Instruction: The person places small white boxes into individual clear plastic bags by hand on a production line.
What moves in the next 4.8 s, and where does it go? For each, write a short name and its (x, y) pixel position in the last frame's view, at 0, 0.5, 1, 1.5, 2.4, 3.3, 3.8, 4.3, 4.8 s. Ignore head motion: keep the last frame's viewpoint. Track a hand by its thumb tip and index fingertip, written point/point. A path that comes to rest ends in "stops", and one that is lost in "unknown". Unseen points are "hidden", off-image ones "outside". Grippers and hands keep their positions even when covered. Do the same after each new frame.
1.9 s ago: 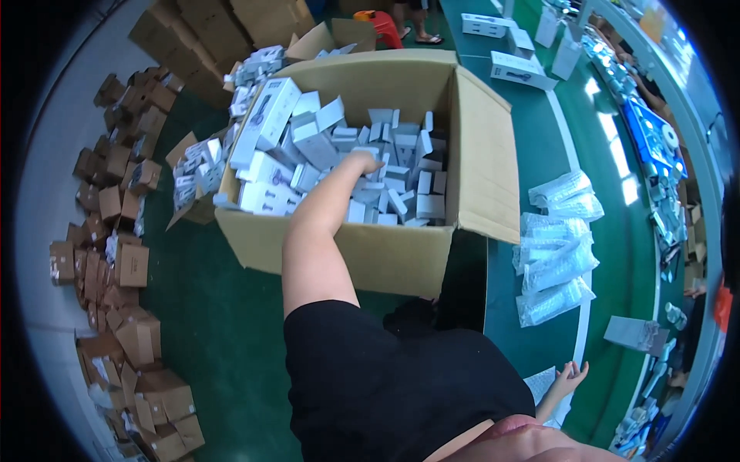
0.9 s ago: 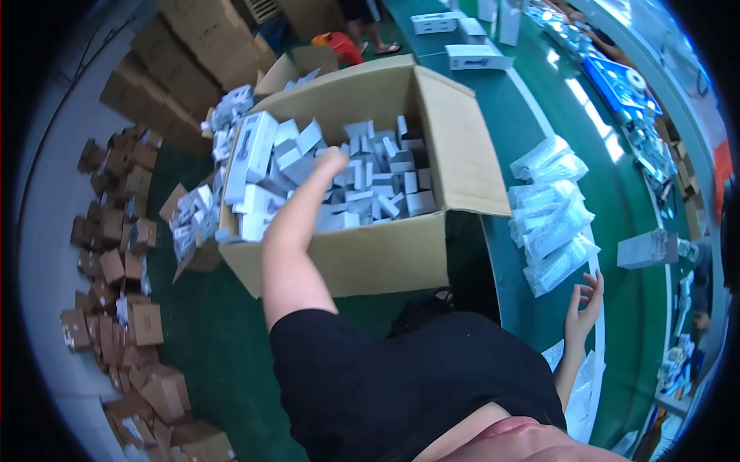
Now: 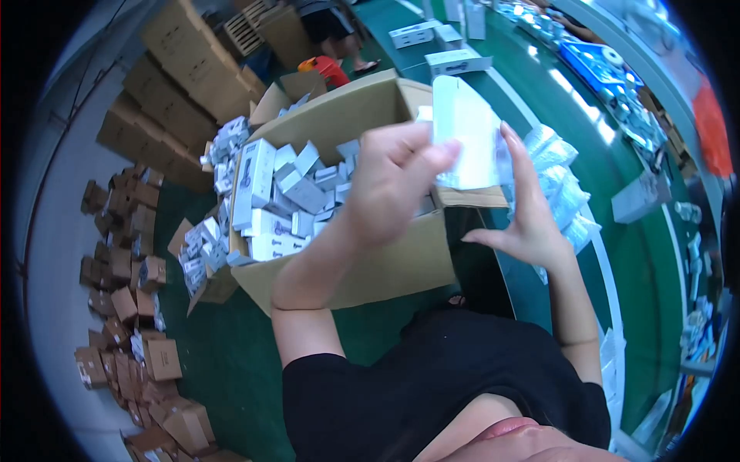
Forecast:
small white product box: (466, 136) (620, 254) (642, 271) (641, 242) (637, 295) (611, 318) (595, 303) (602, 299) (620, 297)
device in bubble-wrap bag: (653, 418) (653, 418) (653, 418) (653, 418) (663, 401) (677, 340) (630, 330) (618, 317) hidden
small clear bag of accessories: hidden hidden hidden hidden hidden (662, 360) (658, 355) (654, 349) (649, 343)
left hand: (443, 148)/(456, 164) (633, 208)/(641, 187) (637, 266)/(640, 243) (604, 306)/(632, 287) (642, 227)/(639, 238) (625, 280)/(622, 280) (595, 304)/(601, 282) (591, 332)/(601, 295) (611, 330)/(633, 299)
right hand: (476, 222)/(508, 140) (585, 281)/(611, 213) (618, 297)/(647, 267) (611, 274)/(606, 259) (661, 400)/(662, 399) (646, 366)/(665, 341) (615, 349)/(624, 341) (601, 318)/(612, 313) (659, 347)/(655, 327)

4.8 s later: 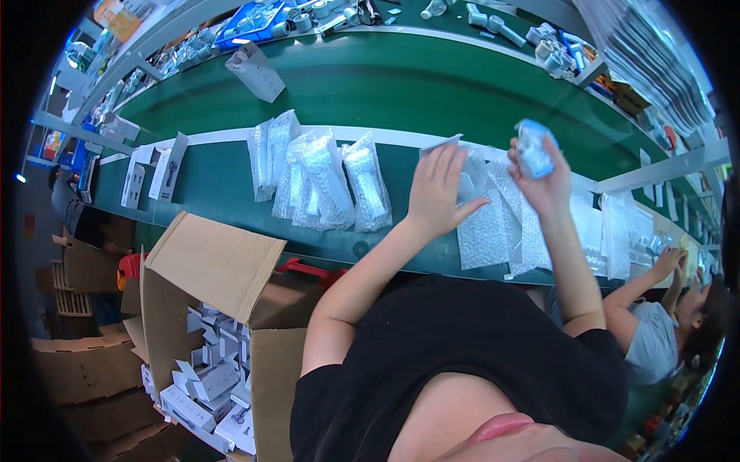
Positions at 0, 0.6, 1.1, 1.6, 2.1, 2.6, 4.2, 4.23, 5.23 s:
small white product box: (449, 173) (444, 174) (441, 179) (446, 174) (404, 62) (345, 54) stops
small white product box: hidden hidden hidden hidden hidden hidden (387, 154) (396, 157) (401, 126)
small clear bag of accessories: (533, 149) (458, 164) (452, 180) (442, 182) (401, 74) hidden hidden hidden hidden
left hand: (482, 193)/(465, 150) (436, 199)/(443, 190) (438, 199)/(444, 191) (442, 214)/(417, 183) (416, 93)/(386, 75) (239, 189)/(232, 181) (381, 152)/(357, 102) (384, 142)/(367, 103) (457, 184)/(467, 147)
right hand: (547, 139)/(520, 130) (457, 167)/(457, 150) (463, 195)/(449, 170) (477, 207)/(461, 189) (517, 176)/(512, 164) (465, 175)/(455, 168) (409, 182)/(417, 105) (427, 171)/(436, 104) (450, 146)/(449, 134)

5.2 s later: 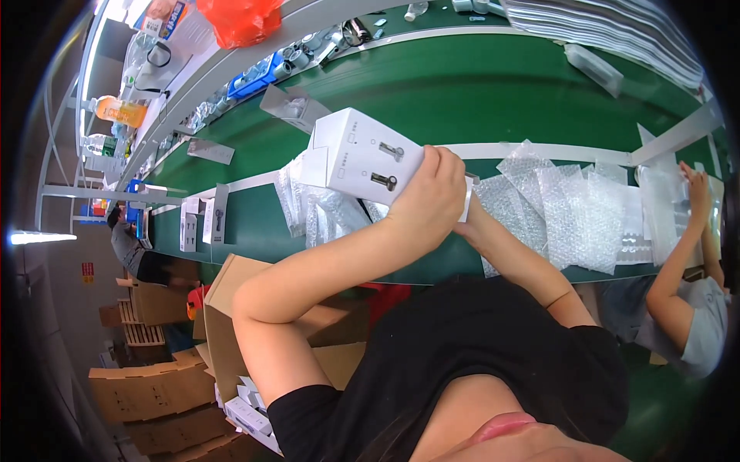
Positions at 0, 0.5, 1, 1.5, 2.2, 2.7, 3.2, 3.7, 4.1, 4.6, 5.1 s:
small white product box: (376, 162) (408, 172) (407, 178) (395, 185) (469, 215) (434, 212) (430, 196) (426, 199) (434, 207) (427, 205) (436, 201)
device in bubble-wrap bag: (594, 69) (594, 69) (596, 64) (576, 69) (498, 168) (440, 195) (382, 216) hidden hidden hidden hidden
small clear bag of accessories: hidden (529, 175) hidden hidden hidden hidden hidden (434, 194) (433, 200) (433, 212) (427, 213)
left hand: (446, 205)/(446, 166) (411, 136)/(405, 129) (387, 133)/(394, 142) (371, 143)/(377, 147) (449, 175)/(449, 157) (470, 215)/(443, 179) (436, 220)/(414, 190) (442, 222)/(423, 193) (437, 227)/(432, 215) (434, 222)/(430, 217) (434, 221)/(433, 210)
right hand: (433, 167)/(431, 154) (534, 174)/(524, 158) (595, 71)/(601, 61) (561, 77)/(559, 67) (541, 157)/(518, 134) (472, 169)/(475, 151) (443, 188)/(436, 180) (448, 172)/(445, 170) (445, 197)/(446, 187) (451, 214)/(442, 202) (447, 225)/(438, 206)

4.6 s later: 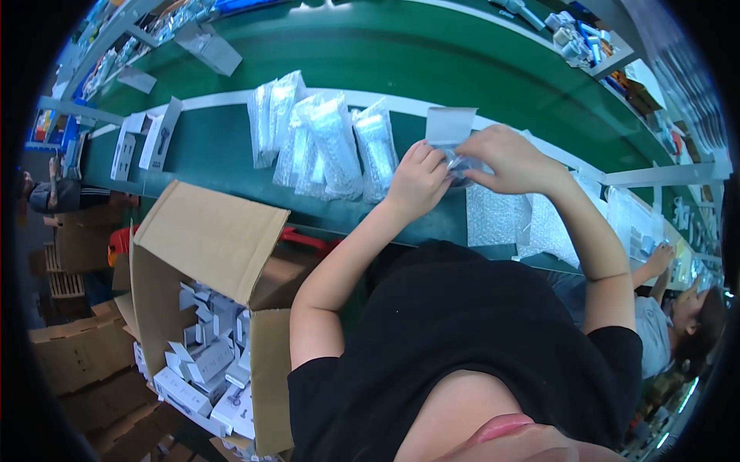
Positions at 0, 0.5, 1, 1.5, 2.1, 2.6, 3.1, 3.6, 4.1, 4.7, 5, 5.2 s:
small white product box: (451, 156) (462, 154) (450, 161) (462, 130) (511, 80) (473, 64) stops
small white product box: hidden hidden hidden hidden hidden (227, 311) (151, 335) (354, 119) (425, 157) (389, 186) (423, 169) (456, 147)
small clear bag of accessories: (458, 164) (453, 164) (447, 163) (458, 147) hidden hidden hidden hidden hidden hidden hidden hidden
left hand: (450, 176)/(450, 169) (450, 175)/(456, 163) (421, 223)/(421, 200) (423, 253)/(426, 252) (311, 242)/(320, 226) (223, 326)/(218, 321) (140, 355)/(142, 349) (250, 238)/(216, 150) (449, 139)/(414, 104) (490, 136)/(480, 120) (516, 128)/(507, 105) (501, 142)/(497, 97)
right hand: (479, 171)/(471, 156) (465, 182)/(462, 160) (487, 187)/(490, 136) (477, 168)/(478, 120) (518, 105)/(535, 94) (391, 212)/(382, 206) (297, 215)/(277, 202) (370, 195)/(329, 94) (494, 153)/(476, 120) (449, 149)/(430, 142) (475, 145)/(460, 130) (491, 140)/(484, 126)

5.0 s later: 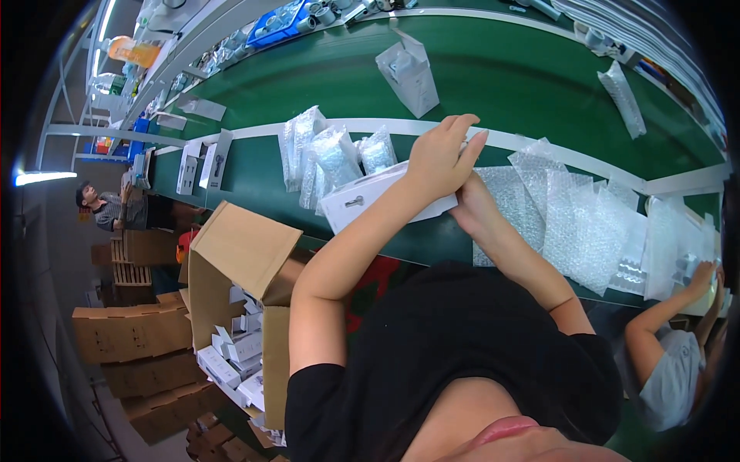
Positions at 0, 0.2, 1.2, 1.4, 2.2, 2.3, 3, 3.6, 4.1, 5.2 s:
small white product box: (387, 199) (428, 168) (429, 128) (440, 121) (439, 245) (436, 237) (404, 217) (366, 229) (405, 214) (456, 52)
device in bubble-wrap bag: (622, 99) (622, 99) (622, 99) (622, 99) (573, 105) (570, 98) (496, 164) (438, 195) hidden hidden
left hand: (480, 146)/(471, 122) (468, 163)/(452, 117) (485, 190)/(500, 148) (493, 163)/(493, 125) (467, 208)/(457, 212) (458, 199)/(450, 204) (463, 173)/(460, 152) (444, 210)/(446, 178) (444, 214)/(447, 181) (239, 235)/(219, 229)
right hand: (444, 169)/(435, 155) (473, 159)/(472, 144) (472, 154)/(457, 148) (497, 153)/(486, 147) (588, 81)/(576, 69) (581, 81)/(568, 71) (551, 179)/(542, 150) (475, 194)/(462, 186) (460, 214)/(458, 204) (488, 62)/(510, 34)

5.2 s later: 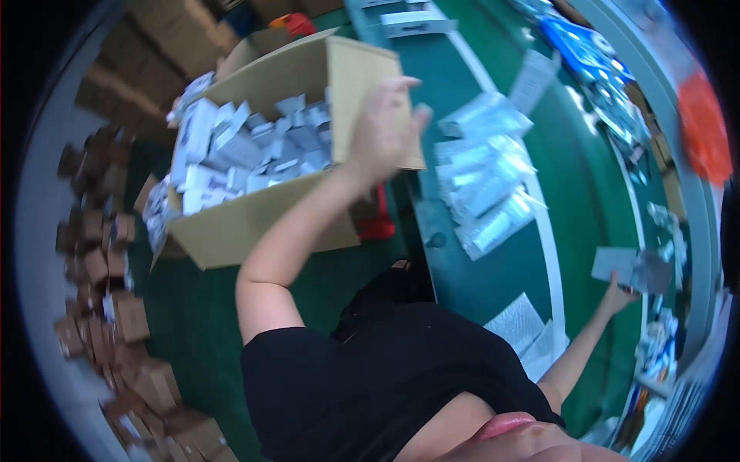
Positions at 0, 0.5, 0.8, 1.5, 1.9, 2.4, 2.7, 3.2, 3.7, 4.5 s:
small white product box: (630, 269) (612, 236) (612, 236) (612, 236) (612, 236) (612, 236) (612, 236) (612, 236) (612, 236) hidden
small white product box: hidden hidden (327, 132) (390, 208) (551, 289) (553, 263) (556, 226) (572, 282) (594, 288) hidden
device in bubble-wrap bag: hidden hidden hidden (618, 395) (618, 395) (618, 395) (618, 395) (618, 395) (618, 395) (615, 352)
left hand: (424, 121)/(415, 89) (328, 134)/(311, 139) (316, 121)/(313, 128) (452, 69)/(454, 87) (554, 256)/(570, 241) (578, 312)/(597, 263) (573, 307)/(593, 255) (531, 340)/(577, 328) (581, 314)/(604, 293) (554, 249)/(561, 235)
right hand: (613, 270)/(637, 280) (556, 299)/(574, 291) (543, 256)/(563, 238) (374, 276)/(452, 182) (511, 315)/(584, 310) (555, 337)/(574, 326) (551, 309)/(553, 287) (555, 318)/(566, 296) (569, 345)/(576, 336) (602, 340)/(612, 344)

